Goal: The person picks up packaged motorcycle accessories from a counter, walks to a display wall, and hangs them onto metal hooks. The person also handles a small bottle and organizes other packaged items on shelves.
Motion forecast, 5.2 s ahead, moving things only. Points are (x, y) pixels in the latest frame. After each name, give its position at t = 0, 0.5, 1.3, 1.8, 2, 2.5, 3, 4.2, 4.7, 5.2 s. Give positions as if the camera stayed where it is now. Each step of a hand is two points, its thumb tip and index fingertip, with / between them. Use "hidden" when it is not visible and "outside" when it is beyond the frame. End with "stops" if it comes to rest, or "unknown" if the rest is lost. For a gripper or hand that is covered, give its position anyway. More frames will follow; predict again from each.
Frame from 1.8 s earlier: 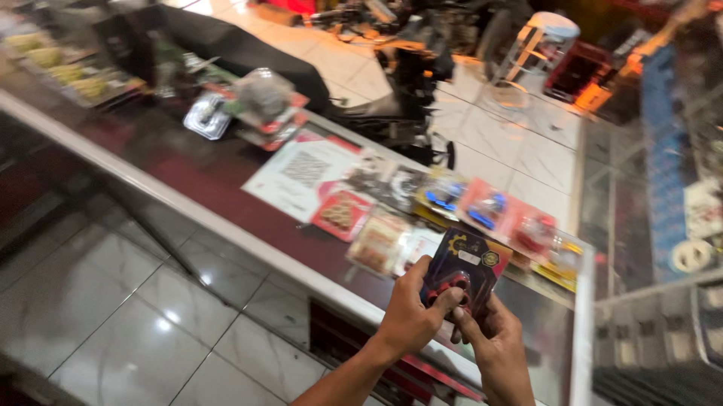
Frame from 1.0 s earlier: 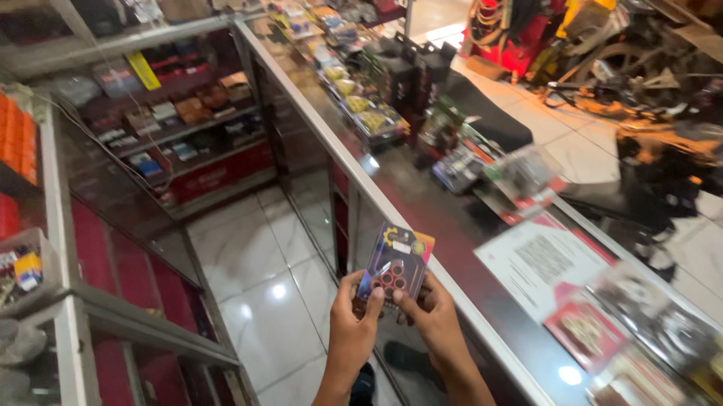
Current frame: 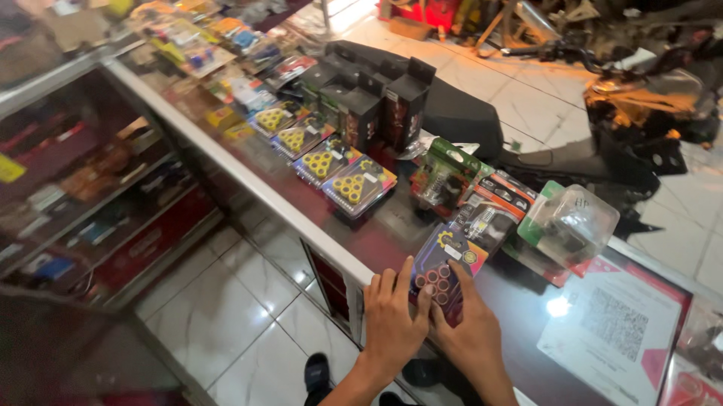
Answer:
dark blister pack of red roller weights: (444, 271) (411, 238) (396, 224) stops
left hand: (428, 289)/(408, 259) (386, 254)/(375, 222) (346, 214)/(347, 188) (344, 216)/(340, 188) (335, 214)/(329, 185) (222, 233)/(210, 212) (90, 192)/(81, 178) (88, 73)/(84, 61) outside (205, 17)/outside
right hand: (429, 302)/(454, 260) (392, 261)/(418, 229) (368, 237)/(399, 218) (378, 233)/(408, 219) (379, 230)/(406, 215) (244, 239)/(251, 219) (108, 202)/(114, 181) (103, 68)/(111, 56) (125, 47)/(133, 31) (142, 54)/(150, 39)

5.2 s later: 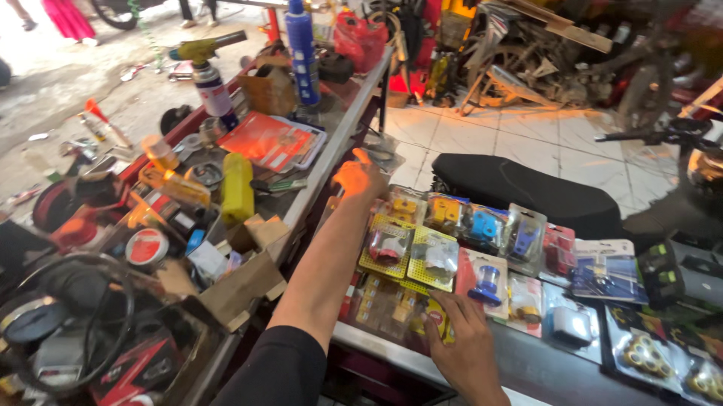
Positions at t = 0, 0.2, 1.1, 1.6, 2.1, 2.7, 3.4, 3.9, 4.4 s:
gray blister pack with gold part: hidden hidden (368, 135) (417, 195) (509, 383) outside hidden hidden hidden
left hand: (385, 198)/(351, 150) (388, 201)/(350, 155) (392, 154)/(348, 128) (393, 177)/(405, 187) (515, 343)/(520, 338) outside unknown
right hand: (428, 319)/(435, 292) (423, 313)/(431, 287) (398, 160)/(390, 153) (452, 201)/(435, 199) outside/(532, 386) outside unknown

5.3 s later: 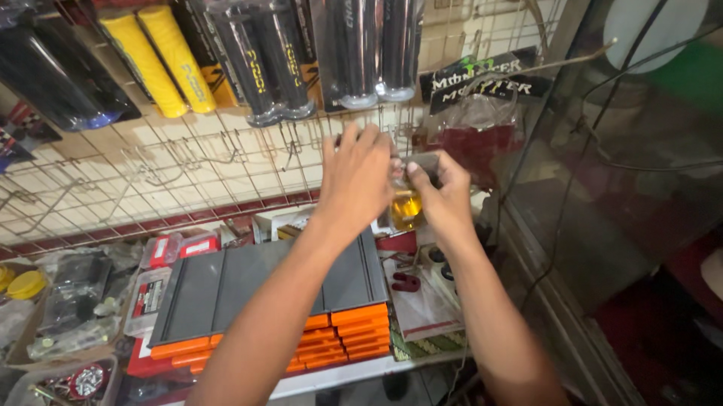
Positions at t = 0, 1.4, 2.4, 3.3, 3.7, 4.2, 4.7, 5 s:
gray blister pack with gold part: (408, 194) (408, 131) (395, 134) (388, 141) (389, 152) (389, 152) hidden hidden
left hand: (387, 177)/(388, 157) (387, 145)/(389, 138) (382, 145)/(381, 147) (378, 182)/(385, 145) (363, 225)/(357, 187) (240, 387)/(210, 360) outside outside
right hand: (411, 166)/(409, 166) (385, 137)/(414, 119) (360, 168)/(403, 124) (375, 168)/(401, 128) (405, 212)/(410, 174) (313, 353)/(302, 327) outside outside

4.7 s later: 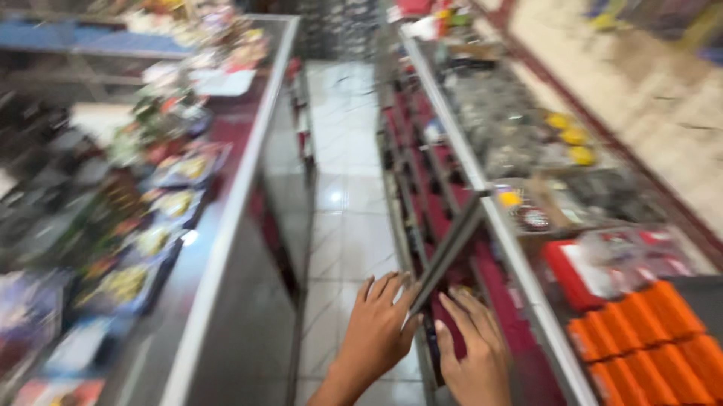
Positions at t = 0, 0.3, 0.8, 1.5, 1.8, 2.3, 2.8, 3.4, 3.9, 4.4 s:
left hand: (416, 320)/(417, 287) (302, 334)/(293, 306) (167, 403)/(137, 383) outside outside outside outside outside outside unknown
right hand: (440, 325)/(445, 293) (324, 332)/(323, 304) (174, 398)/(150, 376) outside outside outside outside outside outside outside

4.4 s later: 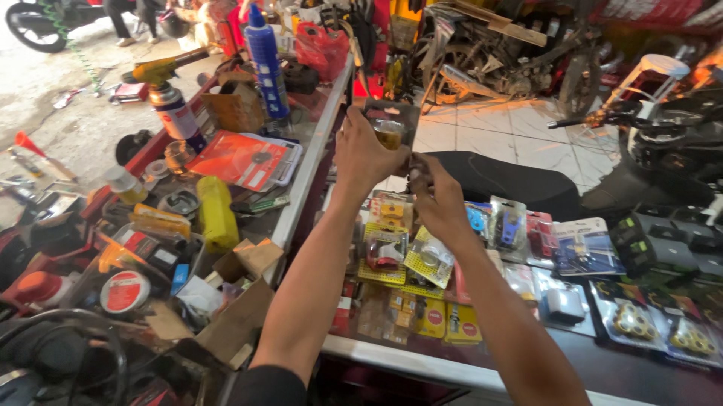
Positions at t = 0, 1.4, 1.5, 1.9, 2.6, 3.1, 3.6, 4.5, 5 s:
gray blister pack with gold part: (390, 131) outside outside outside outside hidden hidden hidden hidden
left hand: (404, 150)/(360, 117) outside outside outside unknown
right hand: (416, 175)/(415, 160) outside outside outside unknown

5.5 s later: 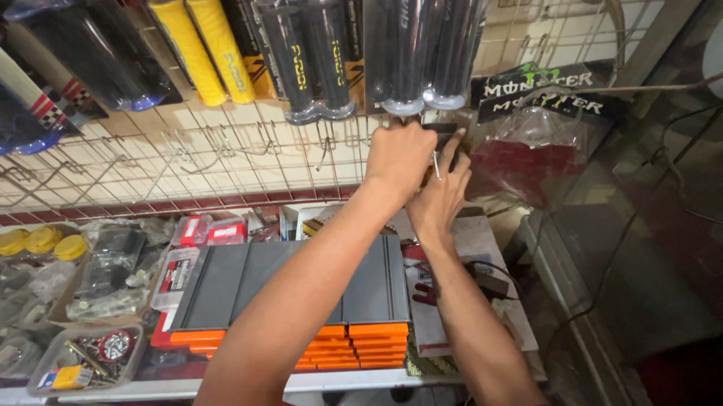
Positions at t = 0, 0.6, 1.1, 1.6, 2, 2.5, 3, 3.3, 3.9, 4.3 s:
gray blister pack with gold part: (442, 152) (437, 156) (436, 158) (427, 165) (427, 165) hidden hidden hidden hidden hidden
left hand: (413, 156)/(416, 152) (407, 165)/(409, 159) (404, 185)/(408, 160) (369, 247)/(358, 218) outside outside unknown
right hand: (409, 174)/(464, 132) (404, 183)/(450, 140) (416, 205)/(446, 164) (426, 251)/(431, 219) outside outside unknown

